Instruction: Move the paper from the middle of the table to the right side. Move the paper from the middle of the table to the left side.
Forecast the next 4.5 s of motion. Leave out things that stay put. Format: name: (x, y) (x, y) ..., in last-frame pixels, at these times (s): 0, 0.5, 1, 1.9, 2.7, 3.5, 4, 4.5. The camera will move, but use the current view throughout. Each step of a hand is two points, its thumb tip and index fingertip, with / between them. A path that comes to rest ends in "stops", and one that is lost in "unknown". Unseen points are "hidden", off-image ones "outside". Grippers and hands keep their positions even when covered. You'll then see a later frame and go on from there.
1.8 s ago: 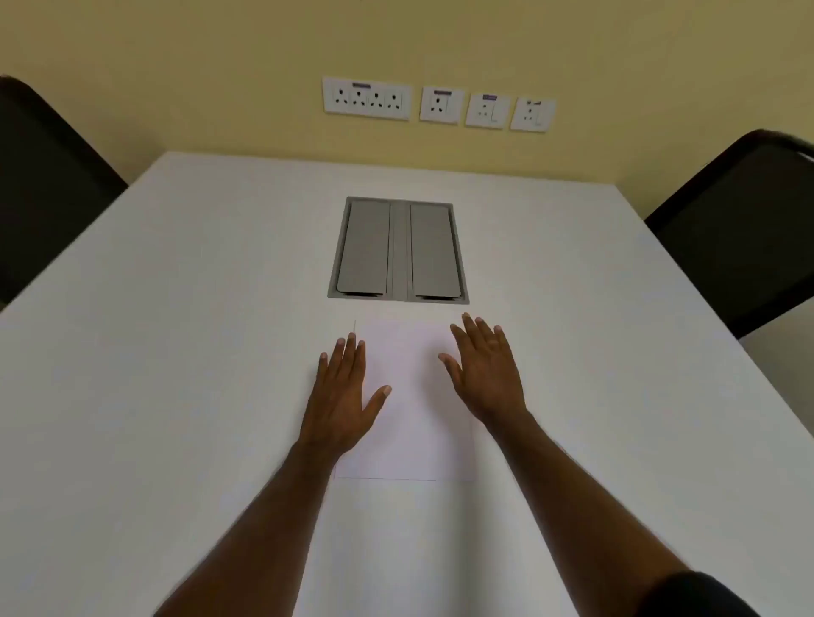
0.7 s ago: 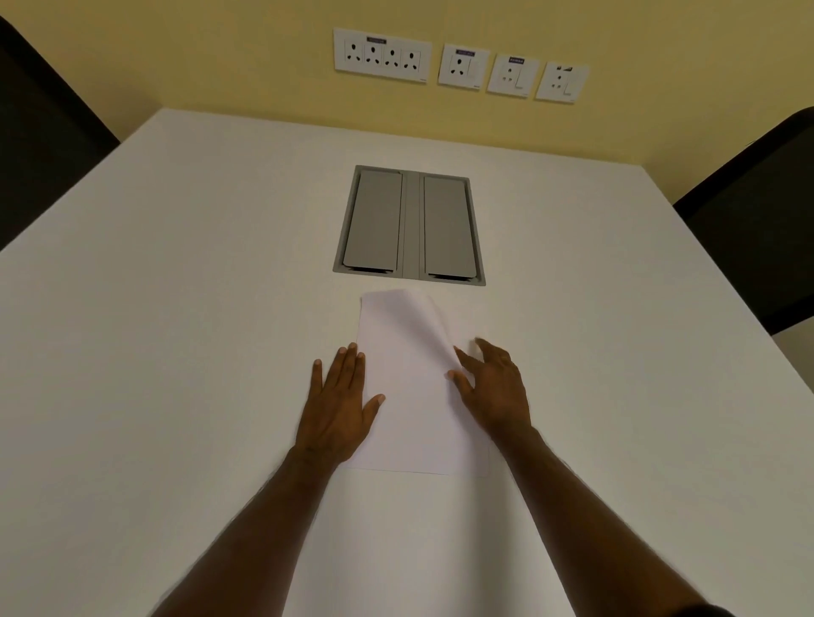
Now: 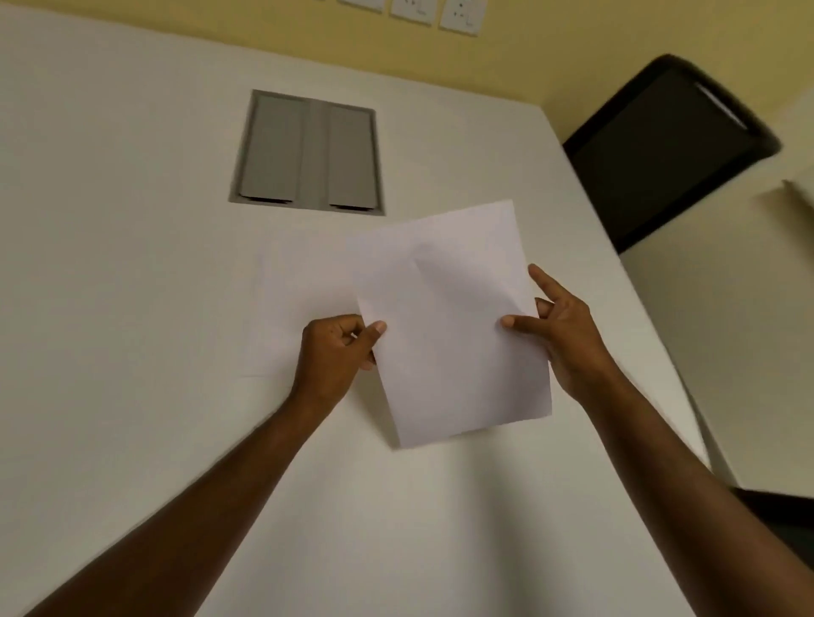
white paper sheet: (454, 324) (625, 507) (605, 516) hidden hidden hidden (498, 591) (498, 591)
white paper sheet: (305, 295) (305, 295) (305, 295) (305, 295) (314, 302) (146, 337) outside outside
left hand: (380, 324)/(371, 348) (558, 510)/(547, 546) (564, 541)/(557, 566) (350, 287)/(344, 272) (290, 299)/(260, 267) (55, 334)/outside outside outside
right hand: (502, 322)/(528, 269) (633, 450)/(657, 409) (603, 457)/(618, 418) (467, 300)/(471, 284) (345, 267)/(347, 251) (236, 287)/(281, 239) (96, 514)/(175, 449) outside/(144, 541)

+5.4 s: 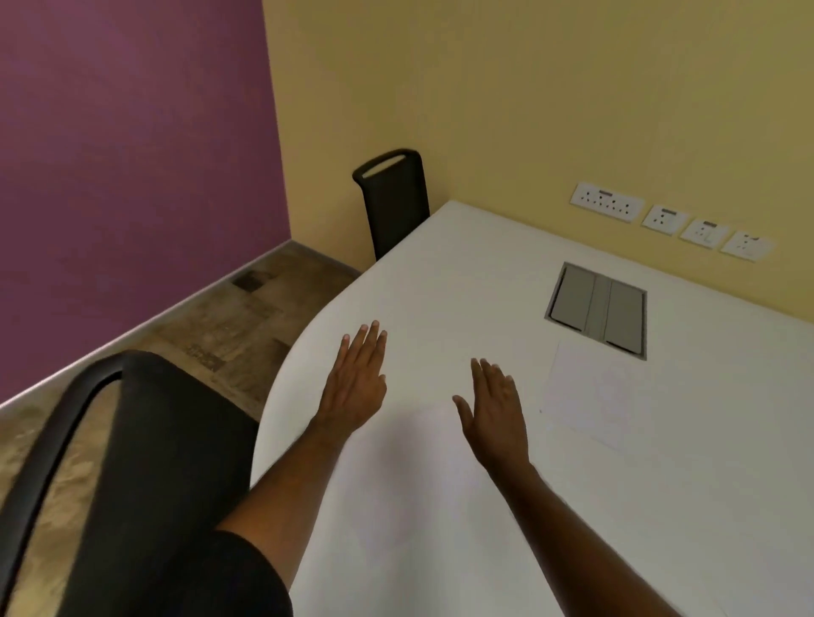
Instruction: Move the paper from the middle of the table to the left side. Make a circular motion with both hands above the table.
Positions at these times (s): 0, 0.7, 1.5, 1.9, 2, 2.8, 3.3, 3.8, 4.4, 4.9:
left hand: (381, 377)/(379, 333) outside outside outside outside (226, 30)/outside (389, 60)/(397, 26) (507, 98)/(524, 66) (601, 196)/(633, 186) (607, 306)/(629, 319)
right hand: (458, 394)/(478, 362) (140, 347)/(202, 230) outside outside outside (262, 44)/(289, 18) (411, 69)/(442, 46) (525, 101)/(566, 84) (619, 211)/(661, 212) (612, 362)/(624, 376)

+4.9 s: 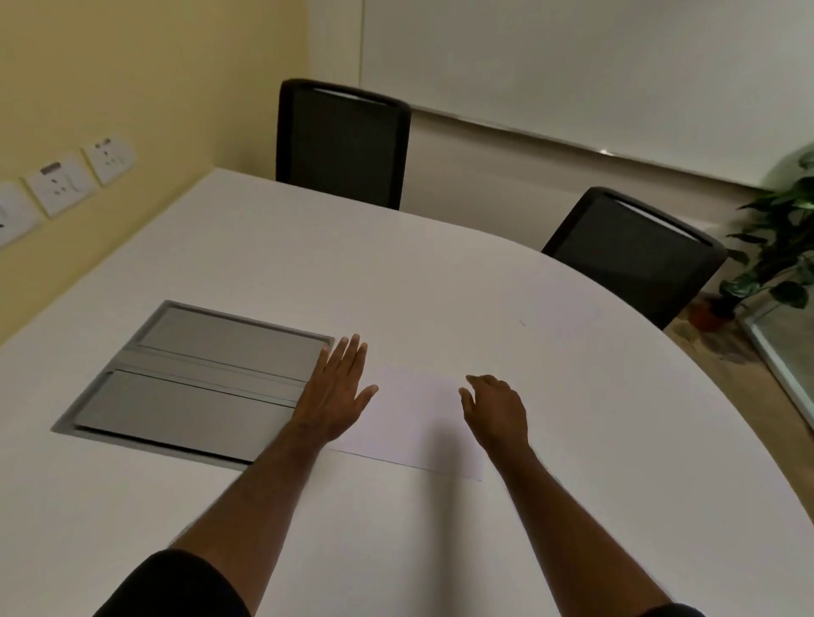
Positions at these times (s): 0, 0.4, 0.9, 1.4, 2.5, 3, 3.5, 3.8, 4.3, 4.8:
white paper sheet: (410, 420) (410, 420) (406, 406) (338, 413) outside outside outside outside hidden hidden
left hand: (376, 380)/(361, 351) (377, 414)/(370, 383) (377, 407)/(361, 365) (255, 425)/(203, 383) outside outside outside outside outside/(589, 452) unknown
right hand: (465, 390)/(469, 378) (457, 408)/(480, 388) (453, 406)/(451, 396) (398, 391)/(405, 345) outside/(7, 580) outside outside (46, 487)/(123, 367) outside unknown

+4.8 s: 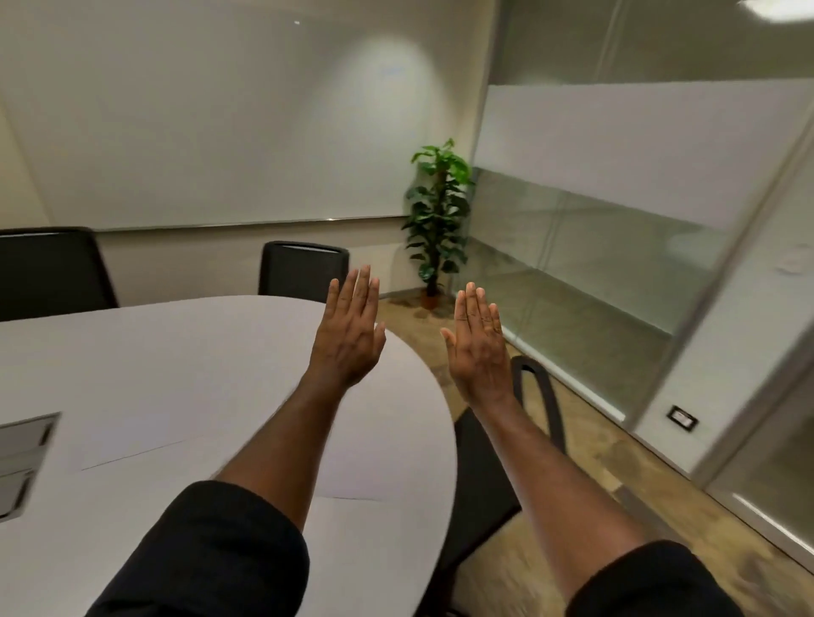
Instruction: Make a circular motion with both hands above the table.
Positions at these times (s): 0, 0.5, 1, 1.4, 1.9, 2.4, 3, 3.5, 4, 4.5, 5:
left hand: (380, 323)/(370, 280) (565, 302)/(554, 262) (557, 258)/(546, 233) (561, 232)/(550, 212) (512, 208)/(500, 191) (438, 186)/(428, 171) (378, 168)/(368, 156) (316, 158)/(303, 147) (234, 152)/(220, 140) (159, 159)/(143, 147) (78, 183)/(57, 172)
right hand: (448, 328)/(466, 296) (622, 319)/(642, 290) (617, 258)/(628, 238) (581, 231)/(587, 214) (529, 204)/(530, 191) (455, 178)/(455, 166) (386, 166)/(384, 154) (323, 161)/(319, 148) (245, 153)/(238, 140) (163, 156)/(148, 143) (78, 169)/(48, 157)

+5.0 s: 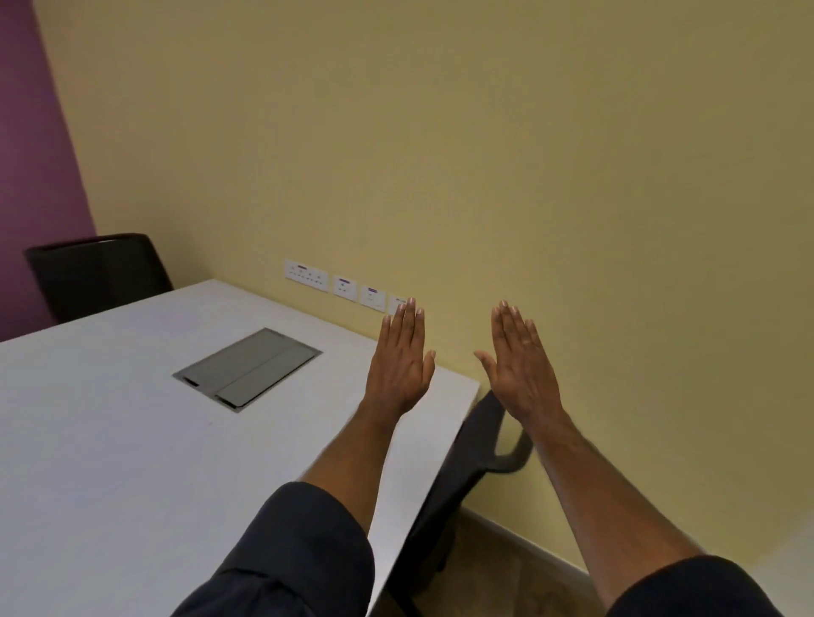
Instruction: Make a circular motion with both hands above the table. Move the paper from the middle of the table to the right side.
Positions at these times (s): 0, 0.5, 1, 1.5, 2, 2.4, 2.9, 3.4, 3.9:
white paper sheet: (121, 452) (121, 452) (121, 452) (121, 452) (121, 452) (133, 445) (161, 446) (229, 421) (342, 395)
left hand: (428, 351)/(415, 313) (296, 324)/(275, 296) (176, 354)/(138, 334) (140, 384)/(106, 375) (125, 434)/(111, 424) (135, 449)/(117, 444) (163, 456)/(133, 461) (174, 445)/(152, 450) (307, 411)/(306, 420)
right hand: (480, 349)/(500, 314) (342, 305)/(347, 280) (241, 307)/(237, 284) (187, 342)/(186, 323) (185, 407)/(191, 399) (179, 414)/(180, 413) (197, 417)/(199, 424) (238, 402)/(237, 399) (345, 368)/(343, 365)

